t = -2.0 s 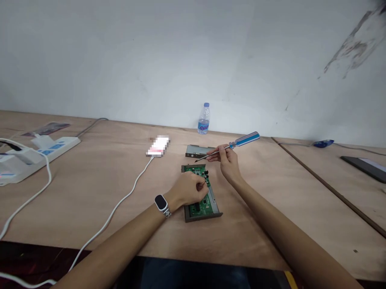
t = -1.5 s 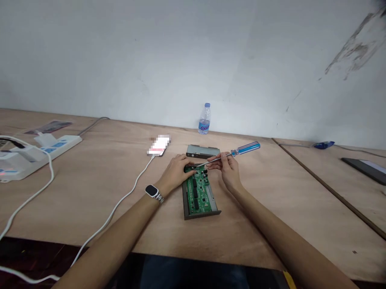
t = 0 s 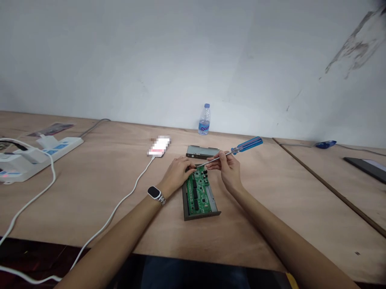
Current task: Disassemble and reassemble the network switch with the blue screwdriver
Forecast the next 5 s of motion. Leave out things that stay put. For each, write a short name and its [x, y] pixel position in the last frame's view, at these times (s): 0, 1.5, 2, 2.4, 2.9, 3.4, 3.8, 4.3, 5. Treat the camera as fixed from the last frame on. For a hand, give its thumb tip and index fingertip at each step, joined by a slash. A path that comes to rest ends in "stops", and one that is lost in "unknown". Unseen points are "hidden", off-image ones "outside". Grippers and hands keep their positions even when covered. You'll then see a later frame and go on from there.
blue-handled screwdriver: [233, 151] [204, 136] [203, 137] [204, 137] [204, 138] [206, 138] [202, 137] stops
left hand: [197, 169]/[196, 171] [201, 158]/[201, 160] stops
right hand: [222, 150]/[216, 157] [195, 142]/[199, 153] [197, 147]/[195, 146] [197, 147]/[200, 150] [198, 149]/[196, 147] [197, 146]/[205, 150] [199, 146]/[199, 146] [198, 146]/[197, 145] [197, 148]/[200, 149]

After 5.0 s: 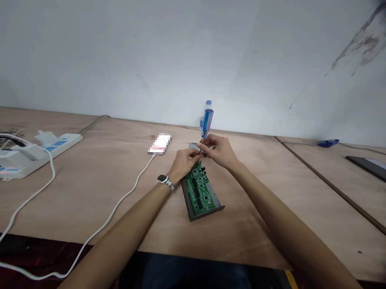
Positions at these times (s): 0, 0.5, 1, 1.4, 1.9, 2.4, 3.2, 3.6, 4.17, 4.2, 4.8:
blue-handled screwdriver: [204, 135] [206, 135] [207, 134] [208, 135] [207, 135] [209, 136] [225, 176] [219, 183] [221, 203] stops
network switch body with green circuit board: [201, 191] [201, 191] [201, 192] [201, 191] [200, 191] [200, 190] [197, 179] [197, 180] [198, 179] [198, 179] [199, 168]
dark gray metal switch cover: [194, 146] [194, 146] [194, 146] [194, 146] [194, 146] [194, 146] [194, 146] [194, 146] [200, 148] [200, 148] [224, 150]
left hand: [203, 155]/[203, 156] [203, 155]/[206, 157] [201, 156]/[204, 155] [196, 162]/[197, 165] [196, 162]/[196, 165] [189, 165]/[177, 176] [191, 167]/[183, 173] [190, 168]/[182, 174] [189, 169]/[184, 172] [189, 169]/[185, 171] [190, 157]/[184, 149]
right hand: [199, 145]/[202, 146] [199, 142]/[202, 145] [204, 137]/[203, 137] [204, 137]/[203, 136] [199, 136]/[208, 139] [202, 147]/[208, 148] [225, 178]/[229, 185] [219, 184]/[222, 189] [202, 154]/[204, 154] [201, 154]/[203, 154] [234, 145]/[227, 142]

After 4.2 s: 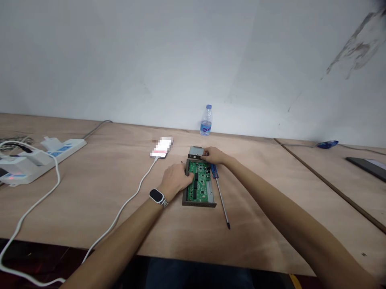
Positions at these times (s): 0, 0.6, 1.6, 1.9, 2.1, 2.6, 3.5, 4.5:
network switch body with green circuit board: [200, 182] [200, 172] [193, 172] [192, 173] [192, 173] [190, 172] [216, 153] [192, 163]
dark gray metal switch cover: [201, 152] [226, 155] [215, 172] [213, 173] [213, 174] [208, 171] [217, 154] hidden
left hand: [191, 173]/[186, 175] [192, 161]/[186, 153] [190, 156]/[188, 149] [191, 157]/[189, 149] [191, 157]/[189, 150] [190, 155]/[189, 148] [186, 163]/[187, 165] [206, 172]/[205, 172]
right hand: [202, 157]/[204, 157] [235, 148]/[228, 145] [220, 163]/[212, 165] [218, 164]/[210, 165] [217, 164]/[209, 165] [211, 175]/[207, 161] [221, 165]/[225, 146] [203, 172]/[196, 165]

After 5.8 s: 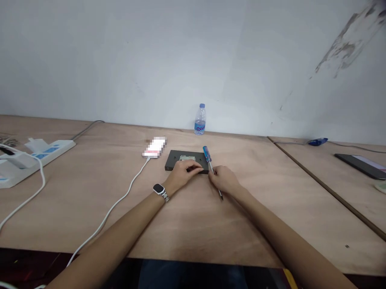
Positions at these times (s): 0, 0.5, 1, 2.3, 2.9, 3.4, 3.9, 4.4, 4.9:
blue-handled screwdriver: [212, 168] [211, 170] [215, 160] [233, 155] [230, 155] [228, 148] [214, 128] [214, 132] [211, 148]
small black screw: hidden hidden hidden [200, 173] [199, 172] [199, 170] [199, 167] [200, 164] [190, 186]
left hand: [203, 169]/[203, 170] [205, 175]/[201, 176] [199, 177]/[200, 177] [198, 176]/[198, 178] [198, 174]/[198, 177] [200, 171]/[200, 175] [201, 163]/[199, 167] [199, 170]/[201, 163] [196, 168]/[197, 169]
right hand: [211, 171]/[213, 179] [210, 172]/[213, 182] [211, 161]/[213, 172] [215, 160]/[211, 164] [212, 161]/[209, 166] [210, 156]/[209, 161] [202, 139]/[204, 148] [204, 141]/[204, 150] [200, 157]/[200, 165]

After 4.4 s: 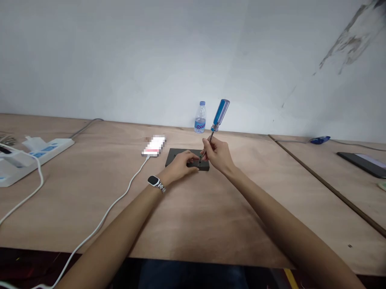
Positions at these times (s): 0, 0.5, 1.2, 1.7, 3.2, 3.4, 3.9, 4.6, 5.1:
blue-handled screwdriver: [214, 130] [212, 146] [231, 150] [234, 147] [220, 133] [222, 133] [218, 132] [214, 131] [209, 131]
small black screw: [200, 163] [190, 185] [197, 175] [198, 170] [198, 165] [198, 165] hidden hidden hidden
left hand: [199, 169]/[201, 161] [196, 167]/[197, 168] [197, 176]/[198, 174] [197, 174]/[197, 176] [198, 166]/[199, 167] [198, 166]/[198, 166] [200, 166]/[199, 167] [204, 159]/[203, 160] [202, 160]/[202, 162]
right hand: [204, 139]/[204, 149] [200, 156]/[199, 164] [215, 155]/[211, 163] [218, 151]/[214, 158] [206, 141]/[207, 151] [208, 141]/[207, 151] [205, 142]/[205, 151] [203, 141]/[205, 150] [199, 145]/[199, 148]

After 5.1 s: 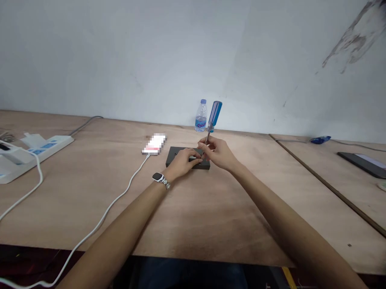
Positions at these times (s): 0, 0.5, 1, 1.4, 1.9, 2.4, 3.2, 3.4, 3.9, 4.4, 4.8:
blue-handled screwdriver: [210, 129] [209, 129] [210, 130] [209, 130] [211, 131] [210, 130] [210, 131] [211, 131] [230, 155] [223, 162] [223, 161]
network switch body with green circuit board: [188, 157] [187, 157] [187, 158] [187, 158] [187, 158] [187, 158] [187, 158] [187, 158] [188, 157] [190, 160] [187, 175]
left hand: [202, 159]/[203, 160] [206, 155]/[205, 156] [207, 156]/[204, 153] [205, 155]/[207, 158] [206, 154]/[207, 155] [206, 155]/[203, 152] [193, 174]/[199, 166] [195, 173]/[200, 166] [196, 171]/[198, 153] [203, 168]/[201, 151] [203, 165]/[185, 155]
right hand: [200, 144]/[200, 147] [199, 144]/[208, 149] [201, 143]/[205, 148] [201, 143]/[199, 145] [199, 141]/[210, 147] [201, 141]/[210, 146] [199, 142]/[211, 147] [200, 140]/[211, 146] [218, 159]/[221, 165] [216, 162]/[218, 166] [215, 162]/[217, 166]

